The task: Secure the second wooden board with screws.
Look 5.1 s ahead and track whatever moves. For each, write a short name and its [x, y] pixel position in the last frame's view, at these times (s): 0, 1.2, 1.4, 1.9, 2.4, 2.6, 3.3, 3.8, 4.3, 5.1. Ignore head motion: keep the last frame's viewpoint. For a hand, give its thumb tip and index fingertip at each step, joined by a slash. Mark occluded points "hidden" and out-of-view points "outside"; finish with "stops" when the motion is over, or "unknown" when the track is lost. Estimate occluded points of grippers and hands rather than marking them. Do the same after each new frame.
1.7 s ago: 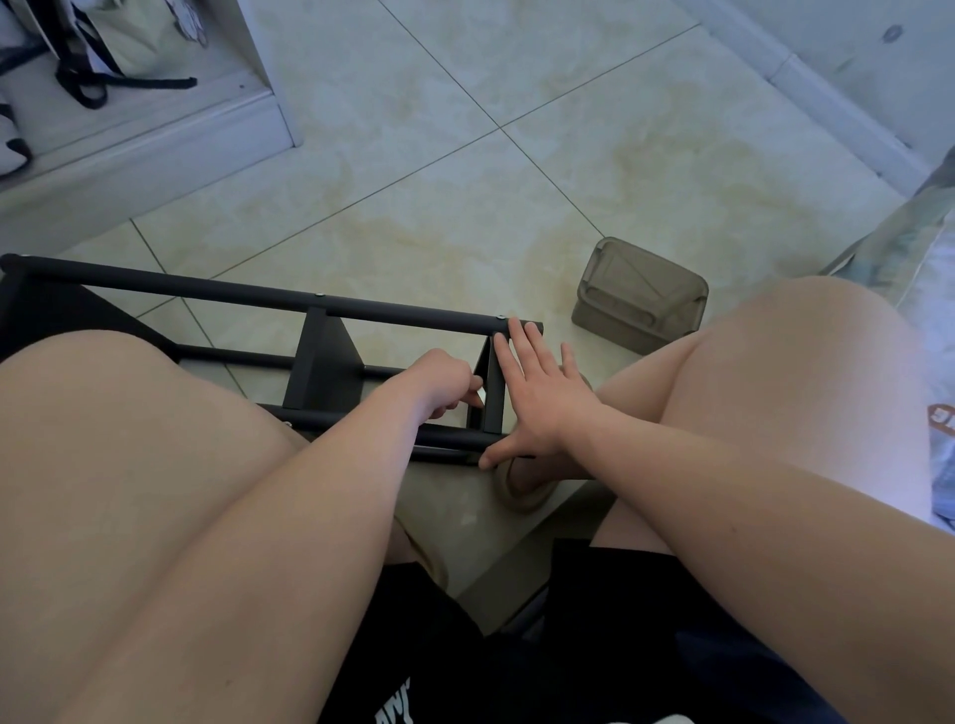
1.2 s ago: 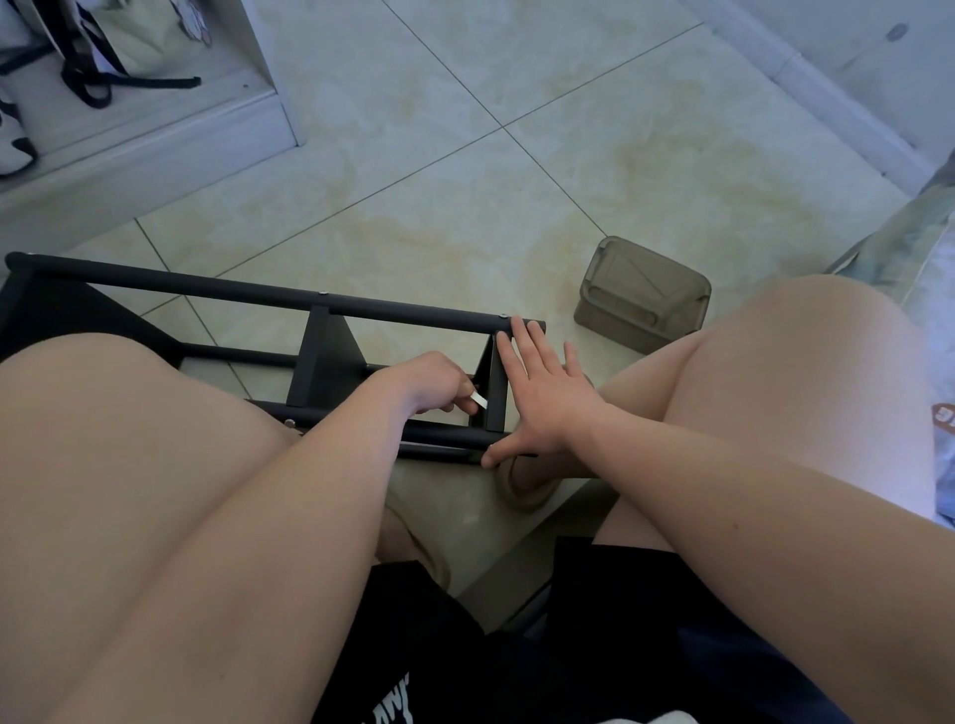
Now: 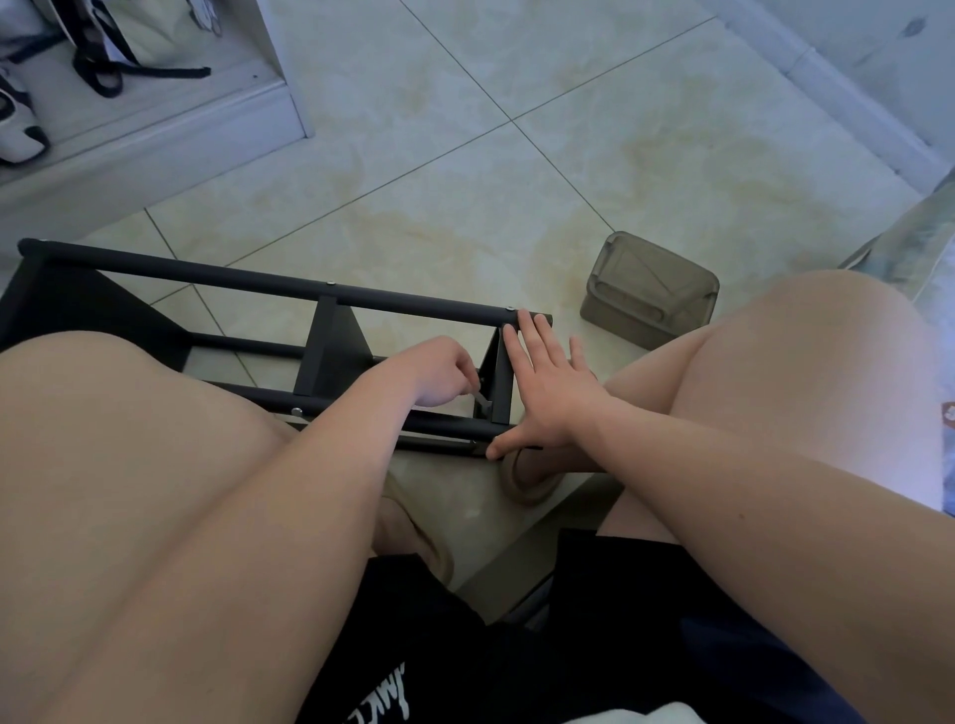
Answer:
black three-tier shelf rack: [325, 352] [325, 352] [325, 352] [325, 351] [325, 352] [325, 352] [325, 352] [324, 352] [324, 353] [343, 307]
small silver wrench: [480, 399] [487, 370] [487, 371] [488, 375] [487, 383] [488, 385] [481, 395] [478, 404] [469, 402] [375, 301]
left hand: [465, 383]/[478, 390] [483, 356]/[484, 357] [482, 358]/[484, 359] [482, 364]/[486, 369] [480, 371]/[490, 380] [478, 372]/[488, 380] [470, 381]/[476, 390] [462, 401]/[468, 409] [438, 399]/[437, 412] [353, 303]/[361, 309]
right hand: [481, 454]/[510, 322] [480, 452]/[510, 322] [481, 452]/[511, 322] [482, 451]/[511, 322] [482, 451]/[511, 321] [481, 452]/[511, 322] [482, 453]/[511, 322] [481, 452]/[511, 321] [479, 454]/[510, 321] [475, 347]/[470, 333]

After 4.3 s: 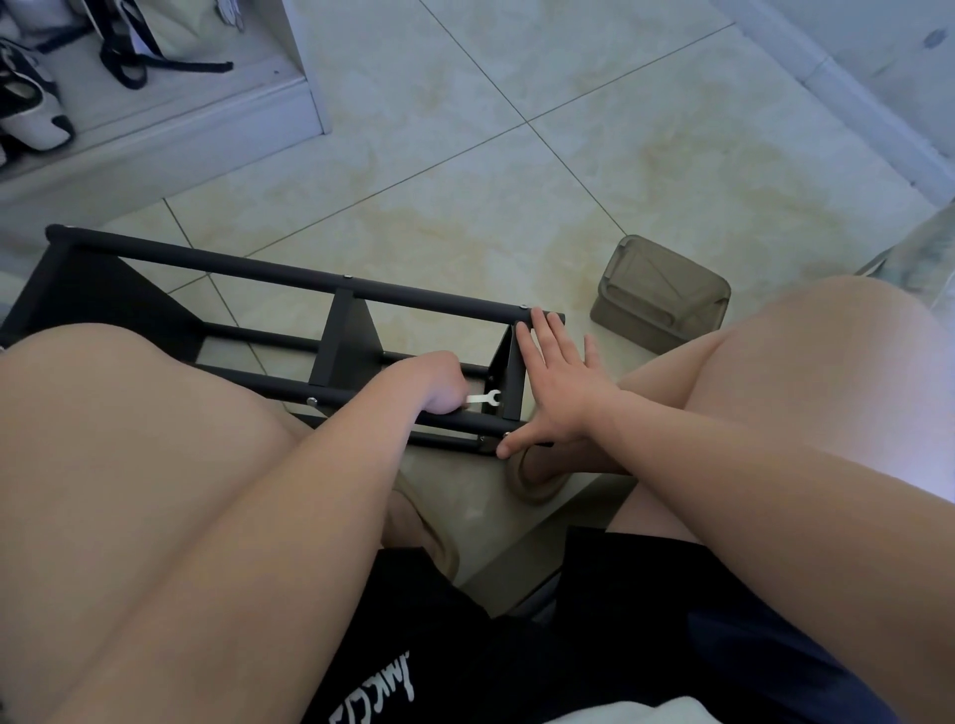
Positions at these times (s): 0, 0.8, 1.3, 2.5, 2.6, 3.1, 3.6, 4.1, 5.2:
black three-tier shelf rack: [340, 345] [359, 301] [430, 275] [435, 302] stops
small silver wrench: [480, 399] [391, 296] [397, 294] [424, 327] [430, 325] [440, 317] [436, 310] [437, 311] [438, 323]
left hand: [450, 394]/[448, 407] [370, 297]/[378, 303] [371, 297]/[379, 304] [411, 335]/[422, 334] [419, 334]/[426, 330] [434, 302]/[432, 304] [428, 297]/[429, 300] [426, 301]/[431, 305] [425, 318]/[432, 321]
right hand: [490, 449]/[524, 320] [488, 344]/[484, 330] [467, 317]/[465, 291] [446, 360]/[428, 256] [447, 357]/[428, 255] [445, 364]/[428, 263] stops

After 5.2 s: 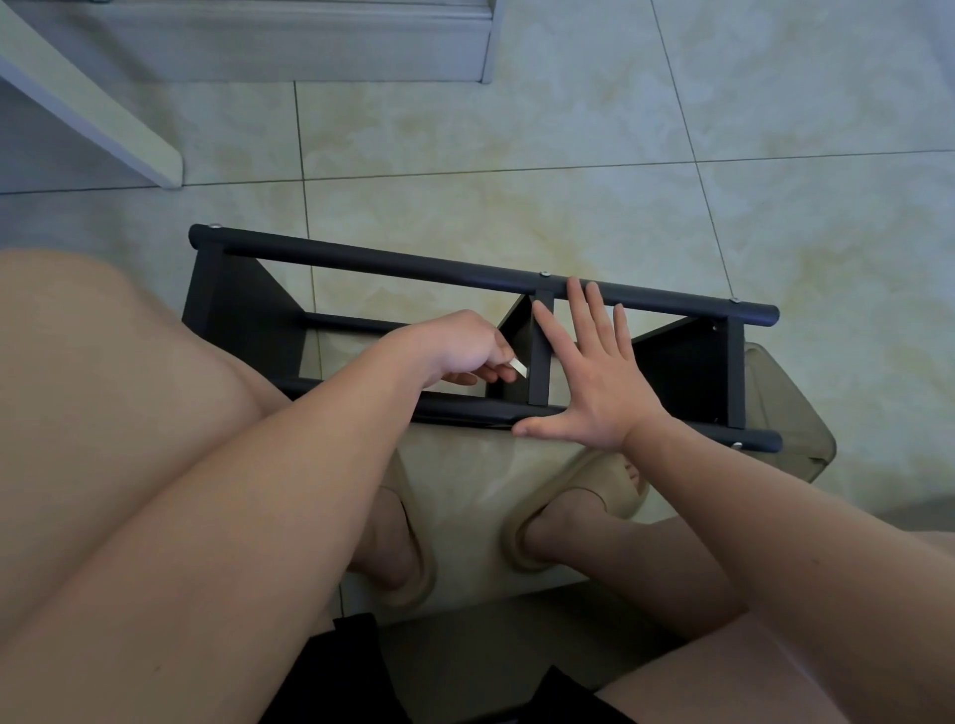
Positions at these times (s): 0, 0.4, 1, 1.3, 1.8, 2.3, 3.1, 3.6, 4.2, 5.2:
small silver wrench: [518, 367] [514, 373] [510, 385] [511, 389] [510, 370] [521, 353] [523, 350] [523, 357] [520, 364] [511, 383]
left hand: [506, 353]/[513, 363] [496, 365]/[504, 375] [492, 387]/[500, 392] [493, 393]/[501, 394] [490, 367]/[503, 372] [514, 337]/[517, 343] [520, 330]/[521, 334] [519, 341]/[522, 350] [511, 347]/[517, 357] [491, 380]/[501, 391]

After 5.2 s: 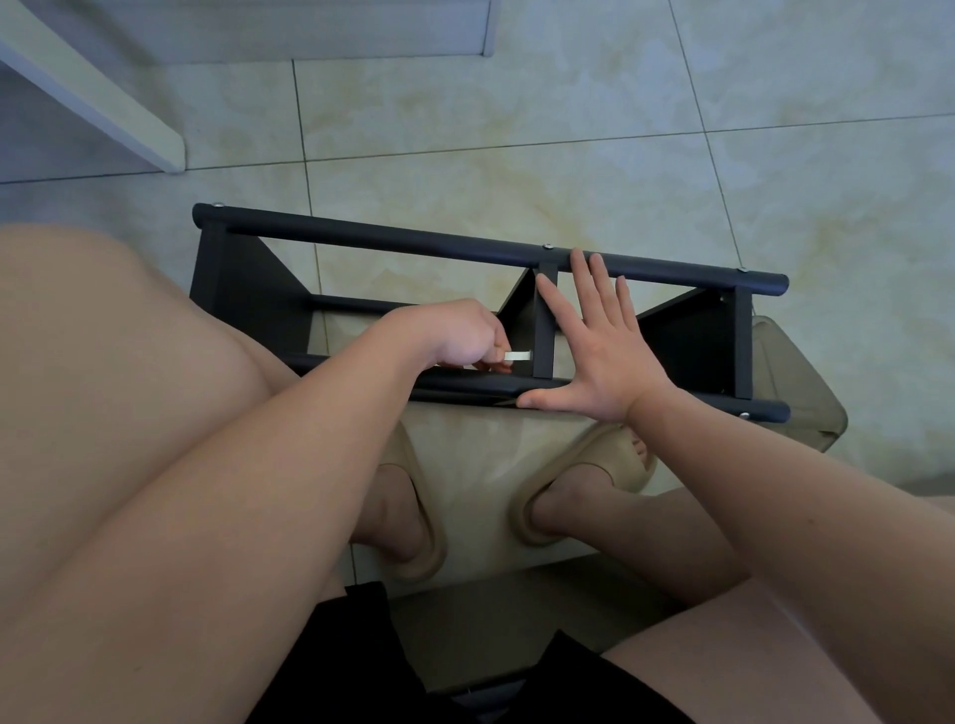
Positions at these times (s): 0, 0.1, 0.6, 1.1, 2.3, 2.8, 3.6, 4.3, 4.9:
black three-tier shelf rack: [534, 325] [534, 326] [535, 322] [531, 322] [510, 239] [510, 237] [505, 226] stops
small silver wrench: [515, 357] [516, 359] [496, 341] [507, 222] [482, 280] [480, 264] [492, 286] [495, 289] [496, 277]
left hand: [495, 354]/[505, 364] [496, 358]/[505, 365] [465, 334]/[461, 348] [495, 227]/[489, 241] [458, 285]/[459, 281] [456, 254]/[448, 265] [480, 286]/[484, 284] [496, 272]/[495, 280] [496, 266]/[495, 269]
right hand: [514, 394]/[544, 273] [514, 395]/[542, 275] [523, 395]/[546, 264] [605, 268]/[603, 246] [555, 324]/[562, 311] [511, 343]/[533, 253] [492, 328]/[513, 247] stops

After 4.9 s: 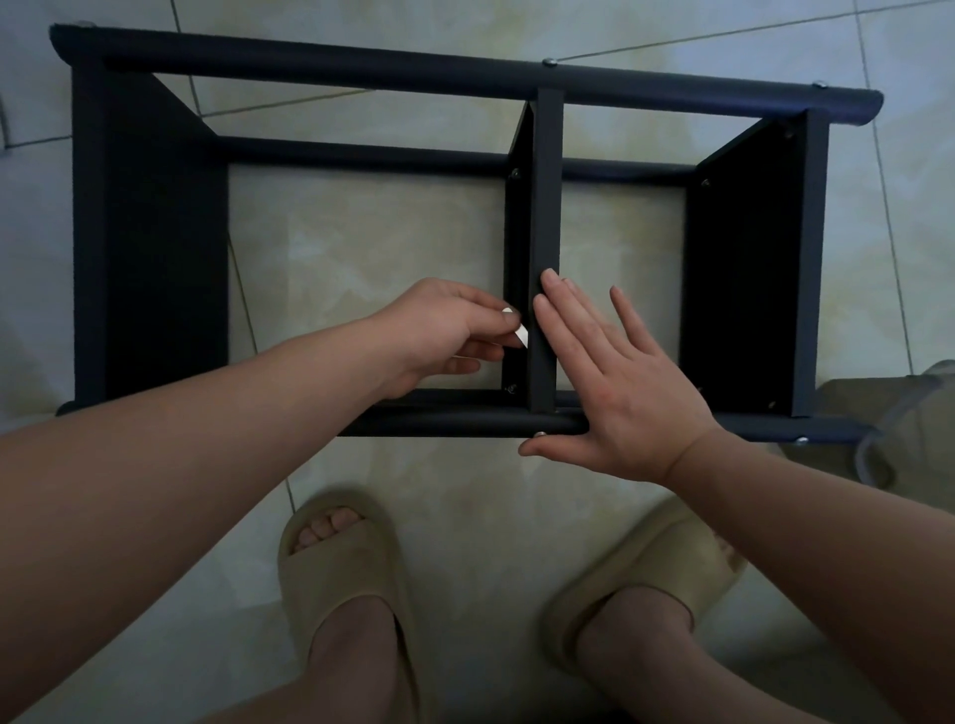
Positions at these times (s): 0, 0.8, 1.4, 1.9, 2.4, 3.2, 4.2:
small silver wrench: [521, 334] [520, 343] [513, 359] [508, 370] [508, 384] [514, 364] [520, 329]
left hand: [520, 318]/[517, 319] [524, 324]/[523, 331] [503, 345]/[507, 357] [488, 366]/[498, 376] [485, 396]/[490, 405] [515, 346]/[517, 348] [515, 309]/[524, 317]

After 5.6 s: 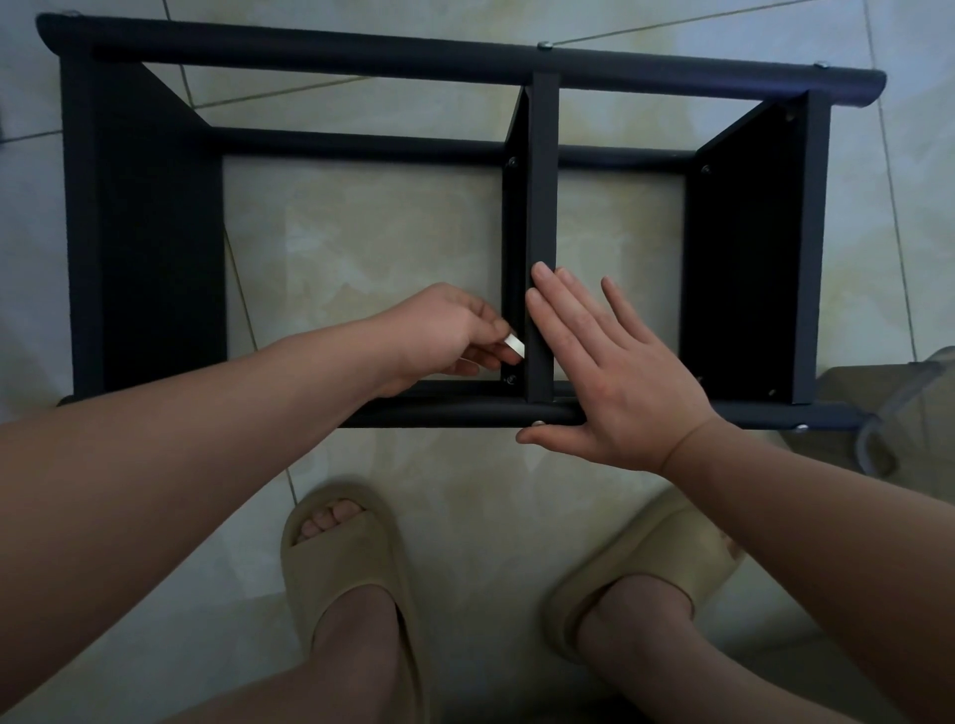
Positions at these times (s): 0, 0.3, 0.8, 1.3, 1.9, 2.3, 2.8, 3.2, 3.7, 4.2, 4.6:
small silver wrench: [515, 345] [511, 352] [507, 360] [507, 372] [498, 361] [517, 346] [517, 334] [516, 339] [516, 342] [513, 347] [508, 354]
left hand: [505, 330]/[514, 343] [497, 340]/[505, 351] [487, 360]/[497, 370] [486, 377]/[492, 386] [484, 360]/[498, 357] [513, 328]/[519, 332] [516, 318]/[516, 318] [514, 322]/[513, 322] [512, 323]/[518, 332] [503, 331]/[512, 342] [491, 345]/[496, 359]

